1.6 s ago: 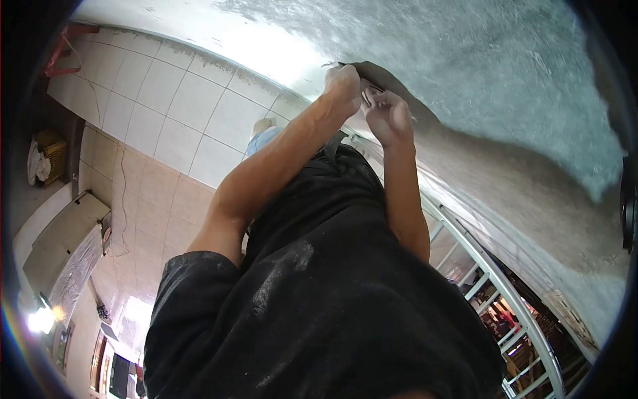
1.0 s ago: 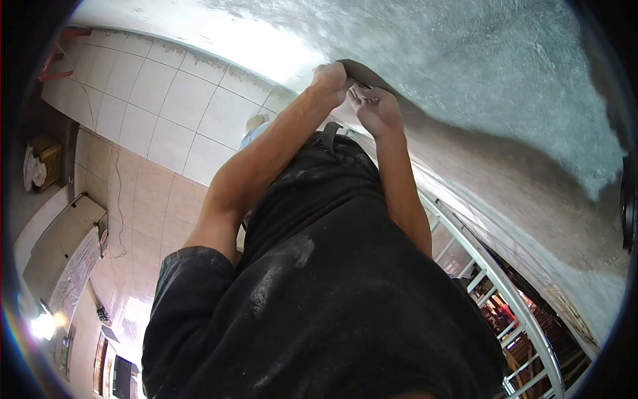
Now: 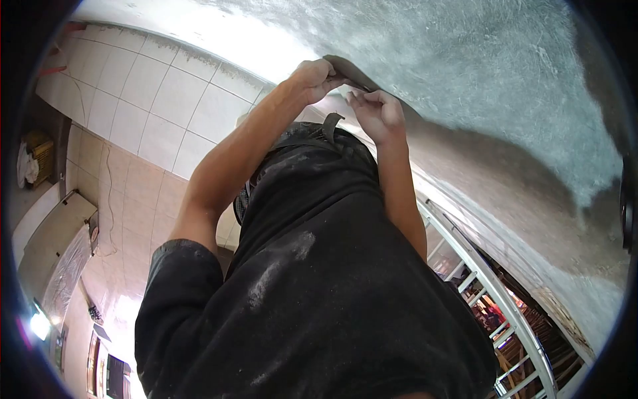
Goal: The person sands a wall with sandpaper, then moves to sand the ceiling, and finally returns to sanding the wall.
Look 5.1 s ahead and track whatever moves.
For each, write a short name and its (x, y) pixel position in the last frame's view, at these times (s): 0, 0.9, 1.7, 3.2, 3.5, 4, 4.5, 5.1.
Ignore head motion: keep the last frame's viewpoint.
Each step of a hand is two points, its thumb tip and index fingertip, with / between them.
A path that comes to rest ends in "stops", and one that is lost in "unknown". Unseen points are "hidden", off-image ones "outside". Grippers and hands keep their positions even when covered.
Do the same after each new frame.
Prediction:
folded brown sandpaper sheet: (347, 82) (361, 80) (353, 81) (353, 85) (353, 104) (346, 129) stops
left hand: (336, 68)/(347, 66) (339, 65)/(353, 64) (334, 65)/(345, 64) (338, 84)/(348, 83) (339, 106)/(344, 109) (302, 117)/(296, 116) (300, 115)/(297, 111) (298, 123)/(293, 119)
right hand: (371, 95)/(363, 85) (383, 97)/(372, 82) (369, 95)/(360, 83) (374, 98)/(367, 94) (374, 119)/(363, 105) (349, 130)/(344, 127) (356, 125)/(349, 123) unknown

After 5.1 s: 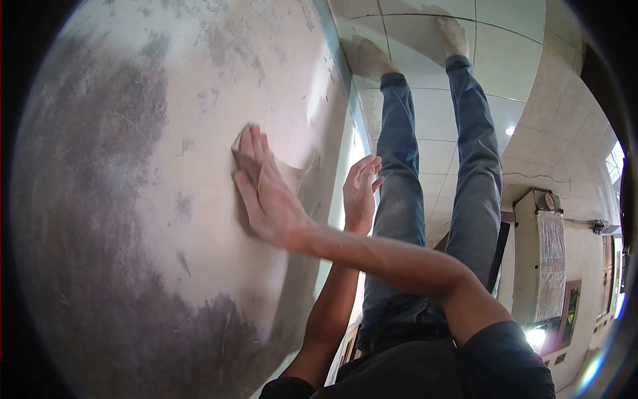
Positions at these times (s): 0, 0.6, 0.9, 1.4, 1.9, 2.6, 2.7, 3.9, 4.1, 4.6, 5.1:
folded brown sandpaper sheet: (277, 102) (278, 90) (267, 90) (254, 80) (240, 143) (240, 137) (242, 152) (235, 160) (252, 85) (243, 160) (238, 121)
left hand: (371, 165)/(372, 157) (363, 161)/(365, 152) (364, 156)/(367, 146) (354, 150)/(357, 142) (357, 146)/(360, 140) (375, 161)/(372, 154) (378, 163)/(372, 153) (403, 161)/(396, 147) (403, 162)/(396, 149) stops

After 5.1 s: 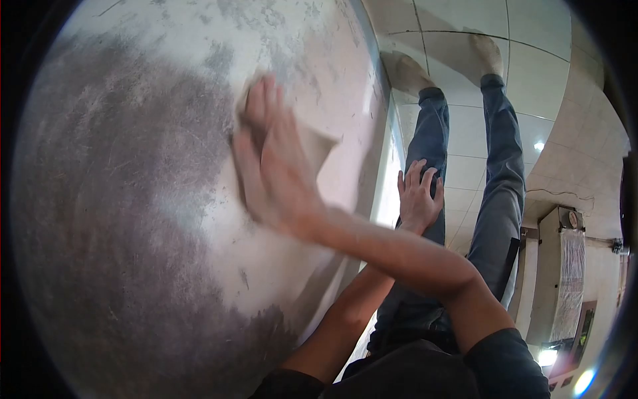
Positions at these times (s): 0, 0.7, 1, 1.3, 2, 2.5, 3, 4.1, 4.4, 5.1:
folded brown sandpaper sheet: (304, 146) (305, 141) (300, 184) (292, 175) (293, 141) (306, 170) (316, 142) (316, 136) (310, 141) (317, 113)
right hand: (236, 136)/(265, 82) (245, 160)/(256, 96) (245, 202)/(244, 137) (243, 219)/(232, 158) (214, 164)/(233, 94) (237, 173)/(265, 114) (247, 128)/(283, 88) (242, 127)/(271, 82) (232, 126)/(266, 79) (247, 89)/(280, 55)

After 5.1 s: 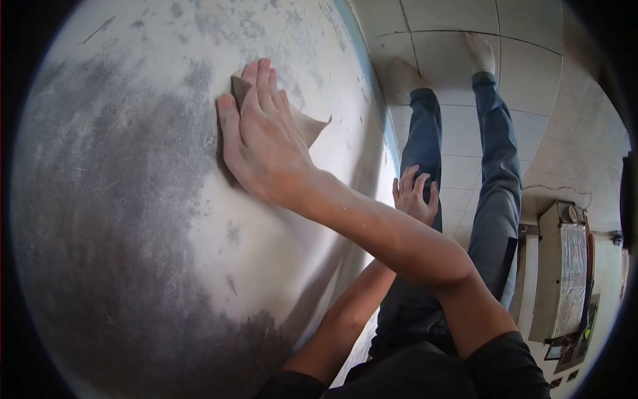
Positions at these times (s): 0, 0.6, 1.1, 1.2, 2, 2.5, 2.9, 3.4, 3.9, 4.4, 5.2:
folded brown sandpaper sheet: (297, 125) (291, 150) (280, 149) (280, 180) (276, 110) (263, 168) (285, 116) (268, 150) (276, 123) (229, 215) (259, 286)
right hand: (227, 106)/(260, 68) (218, 151)/(246, 96) (202, 153)/(231, 97) (207, 186)/(230, 123) (196, 90)/(235, 52) (178, 156)/(213, 94) (215, 101)/(243, 61) (189, 154)/(220, 95) (192, 116)/(227, 66) (205, 222)/(225, 154) (208, 294)/(209, 237)

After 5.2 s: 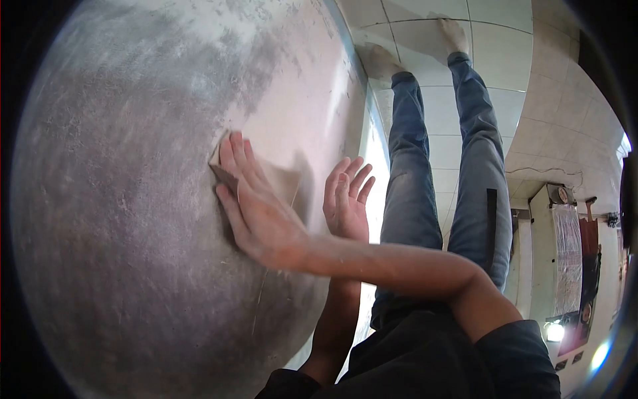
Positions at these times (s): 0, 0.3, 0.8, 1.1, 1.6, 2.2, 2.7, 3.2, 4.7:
folded brown sandpaper sheet: (267, 184) (271, 200) (277, 166) (278, 178) (285, 154) (276, 168) (248, 236) (266, 163) (233, 153)
left hand: (341, 175)/(345, 159) (335, 183)/(341, 167) (329, 195)/(334, 178) (323, 204)/(331, 185) (327, 210)/(327, 189) (323, 206)/(326, 188) (322, 215)/(326, 192) (324, 215)/(328, 193) (235, 236)/(246, 176)
right hand: (222, 191)/(231, 141) (231, 211)/(232, 164) (223, 163)/(233, 117) (229, 181)/(232, 137) (236, 159)/(251, 117) (217, 153)/(243, 108) (186, 237)/(204, 177) (201, 147)/(231, 101) (226, 140)/(244, 161)

